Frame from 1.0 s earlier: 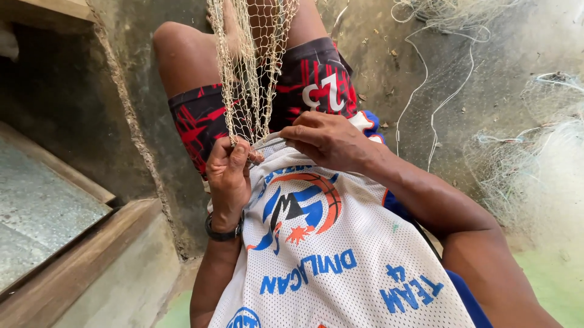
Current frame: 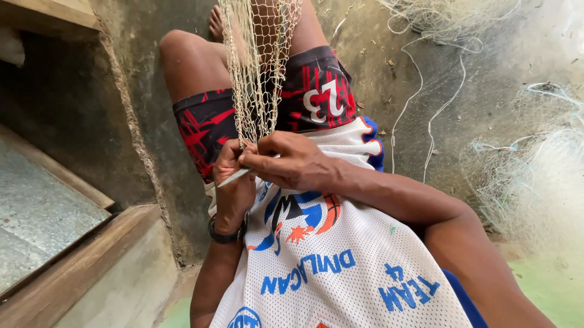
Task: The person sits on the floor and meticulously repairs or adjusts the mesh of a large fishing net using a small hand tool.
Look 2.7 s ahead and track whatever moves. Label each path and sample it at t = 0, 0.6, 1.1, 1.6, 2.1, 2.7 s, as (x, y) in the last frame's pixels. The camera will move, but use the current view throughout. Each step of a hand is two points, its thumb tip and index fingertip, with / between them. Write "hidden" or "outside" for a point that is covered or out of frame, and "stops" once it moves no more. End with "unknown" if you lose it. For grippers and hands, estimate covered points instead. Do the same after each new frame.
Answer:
beige mesh fishing net: (255, 71) (256, 71) (257, 74) (250, 76) (240, 73) (236, 61)
small gray net-mending tool: (243, 172) (317, 129) (292, 158) (290, 192) (282, 212) (286, 197)
left hand: (248, 146)/(254, 152) (258, 138)/(267, 148) (267, 138)/(269, 145) (258, 134)/(265, 141) (256, 132)/(262, 138) (235, 128)/(239, 135)
right hand: (257, 171)/(240, 159) (316, 147)/(308, 137) (285, 170)/(281, 162) (288, 197)/(282, 196) (286, 214)/(279, 207) (285, 202)/(281, 196)

